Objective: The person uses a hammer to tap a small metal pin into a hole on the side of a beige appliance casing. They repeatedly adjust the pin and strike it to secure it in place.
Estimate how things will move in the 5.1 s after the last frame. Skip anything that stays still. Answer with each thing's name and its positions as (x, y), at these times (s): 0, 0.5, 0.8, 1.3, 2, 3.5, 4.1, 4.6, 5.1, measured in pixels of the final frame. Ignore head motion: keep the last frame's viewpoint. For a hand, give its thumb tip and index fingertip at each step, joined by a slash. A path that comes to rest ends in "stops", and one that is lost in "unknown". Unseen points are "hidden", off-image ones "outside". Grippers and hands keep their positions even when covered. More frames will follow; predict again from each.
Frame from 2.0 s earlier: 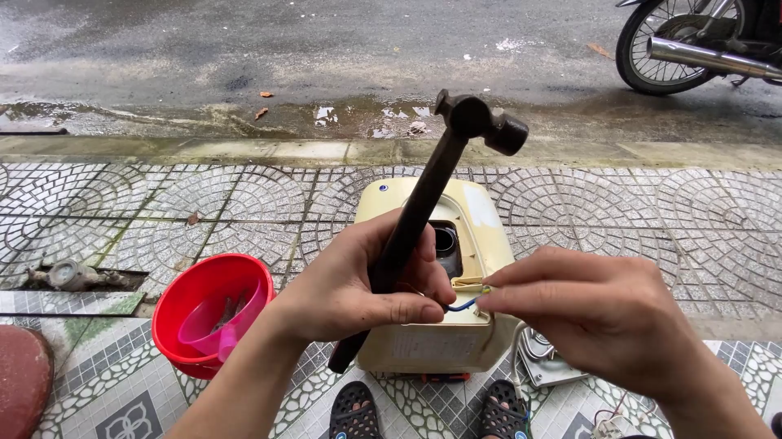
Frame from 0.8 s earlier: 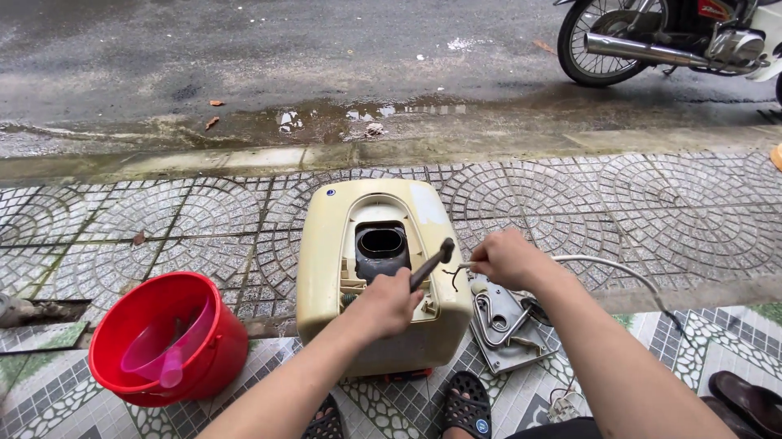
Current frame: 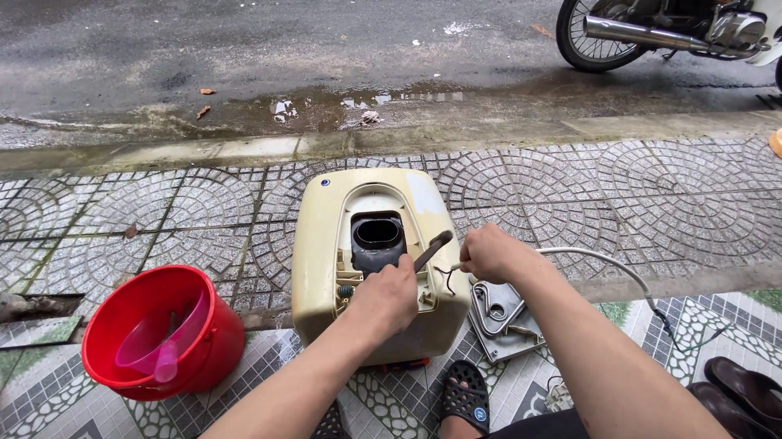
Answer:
left hand: (399, 288)/(401, 280) (403, 301)/(402, 291) (419, 290)/(410, 283) (397, 292)/(393, 284) (392, 292)/(392, 282) (413, 297)/(407, 289) (407, 298)/(406, 287) (428, 283)/(415, 279) (402, 287)/(394, 285)

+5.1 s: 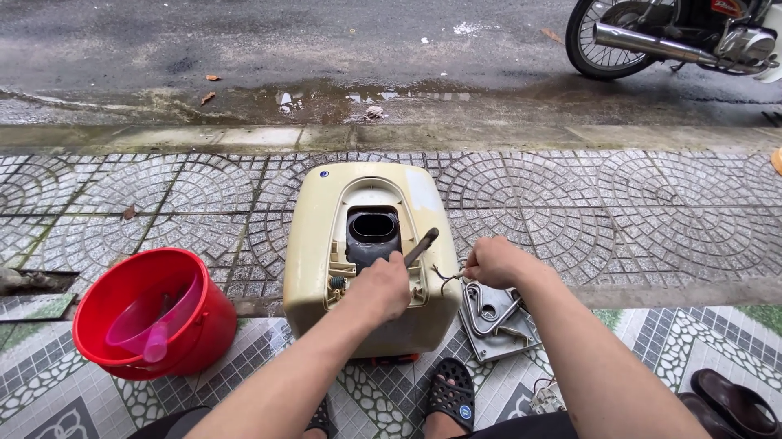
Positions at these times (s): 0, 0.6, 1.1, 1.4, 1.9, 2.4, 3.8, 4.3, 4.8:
dark ball-peen hammer: (414, 254) (423, 259) (428, 266) (429, 252) (422, 243) (423, 242) (410, 192) (359, 135) (349, 115)
white power cable with exposed wires: (461, 276) (462, 275) (462, 272) (457, 269) (455, 253) (458, 248) (477, 173) (450, 217) (437, 229)
left hand: (402, 277)/(394, 275) (407, 285)/(398, 278) (415, 288)/(402, 287) (420, 271)/(405, 272) (420, 258)/(401, 262) (419, 260)/(400, 262) (409, 211)/(404, 219) (380, 151)/(388, 148) (386, 184)/(384, 149)
right hand: (468, 275)/(467, 282) (471, 273)/(470, 281) (469, 272)/(469, 278) (465, 270)/(466, 279) (464, 254)/(466, 269) (465, 252)/(465, 264) (482, 163)/(462, 179) (446, 227)/(436, 236) (426, 247)/(424, 228)

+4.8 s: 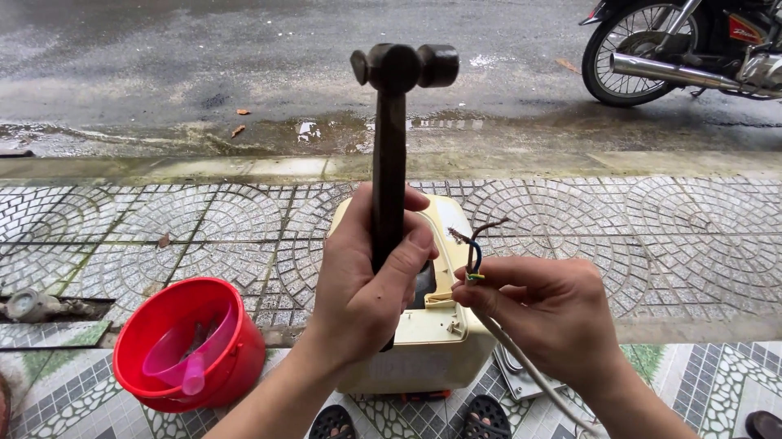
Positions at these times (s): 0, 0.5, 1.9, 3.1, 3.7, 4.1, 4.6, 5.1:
dark ball-peen hammer: (390, 171) (397, 164) (441, 300) (463, 293) (459, 294) (461, 288) (456, 294) (455, 301)
white power cable with exposed wires: (475, 282) (478, 283) (490, 330) (482, 323) (483, 325) (483, 322) stops
left hand: (427, 240)/(424, 204) (467, 275)/(437, 212) (429, 320)/(414, 321) (451, 313)/(438, 312) (453, 312)/(437, 315) (453, 309)/(438, 311) (450, 311)/(434, 315) (450, 319)/(431, 322)
right hand: (464, 301)/(461, 280) (466, 298)/(463, 274) (485, 326)/(487, 340) (486, 335)/(489, 345) (487, 339)/(492, 349) (479, 340)/(488, 343) (483, 340)/(494, 329) (488, 340)/(494, 327)

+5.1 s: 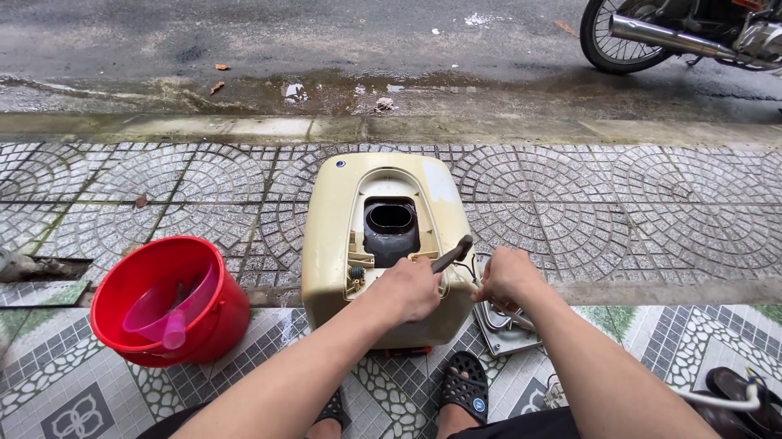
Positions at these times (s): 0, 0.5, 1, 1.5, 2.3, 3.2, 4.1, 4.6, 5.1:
right hand: (475, 300)/(481, 288) (475, 301)/(481, 291) (471, 292)/(481, 298) (472, 284)/(480, 291) (480, 275)/(477, 292) (476, 278)/(478, 296) (477, 279)/(478, 297) (479, 294)/(480, 301) (474, 288)/(484, 294)

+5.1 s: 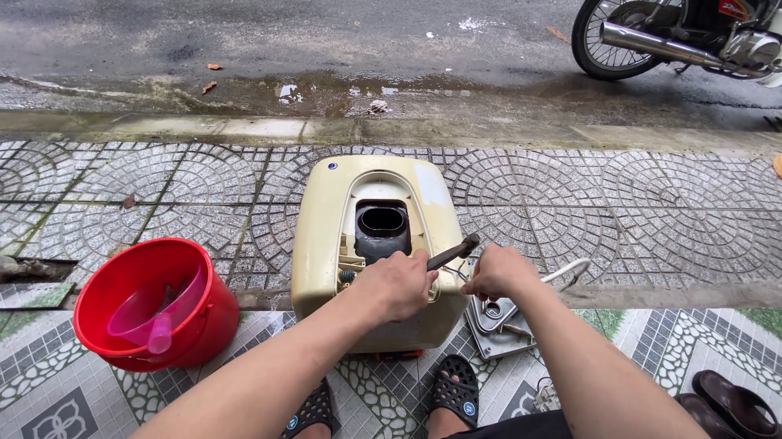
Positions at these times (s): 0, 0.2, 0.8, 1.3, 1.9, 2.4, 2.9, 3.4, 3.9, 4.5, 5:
dark ball-peen hammer: (442, 259) (434, 268) (433, 251) (427, 248) (444, 258) (435, 272) (440, 251) (443, 261) (436, 270) (439, 268) (428, 240)
left hand: (431, 272)/(415, 274) (421, 281)/(406, 281) (422, 266)/(406, 268) (417, 261)/(403, 266) (434, 273)/(422, 275) (426, 288)/(411, 287) (429, 268)/(414, 270) (431, 273)/(418, 277) (425, 286)/(412, 286) (431, 281)/(415, 282) (418, 253)/(405, 257)
right hand: (468, 288)/(478, 294) (475, 285)/(487, 283) (468, 279)/(477, 286) (475, 269)/(485, 292) (471, 279)/(484, 296) (471, 278)/(482, 297) (469, 279)/(481, 298) (470, 279)/(482, 299) (470, 278)/(482, 299) (471, 280)/(479, 300) (481, 281)/(480, 294)

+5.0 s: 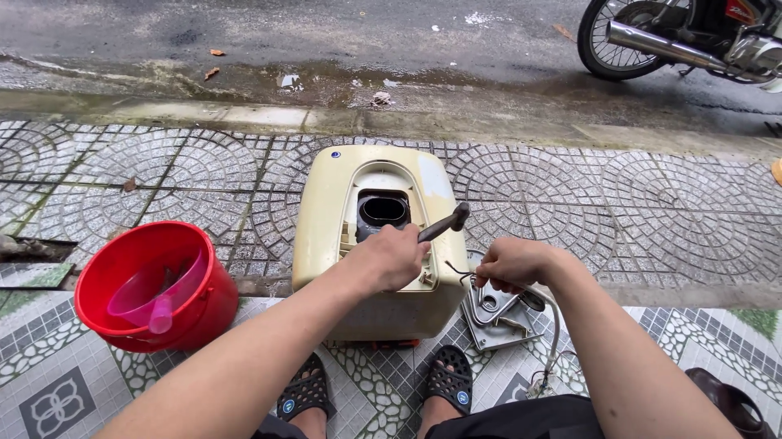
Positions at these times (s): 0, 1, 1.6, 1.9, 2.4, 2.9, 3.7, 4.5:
dark ball-peen hammer: (434, 230) (433, 256) (440, 252) (440, 247) (441, 253) (428, 248) (430, 243) (421, 259)
left hand: (423, 243)/(410, 246) (423, 271)/(407, 269) (432, 265)/(416, 266) (432, 261)/(415, 262) (433, 264)/(416, 264) (422, 259)/(403, 259) (420, 258)/(406, 261) (412, 271)/(398, 273)
right hand: (484, 274)/(483, 286) (473, 272)/(479, 273) (476, 274)/(478, 279) (477, 283)/(478, 286) (473, 288)/(480, 285) (468, 284)/(475, 285) (469, 269)/(473, 287) (465, 269)/(470, 287)

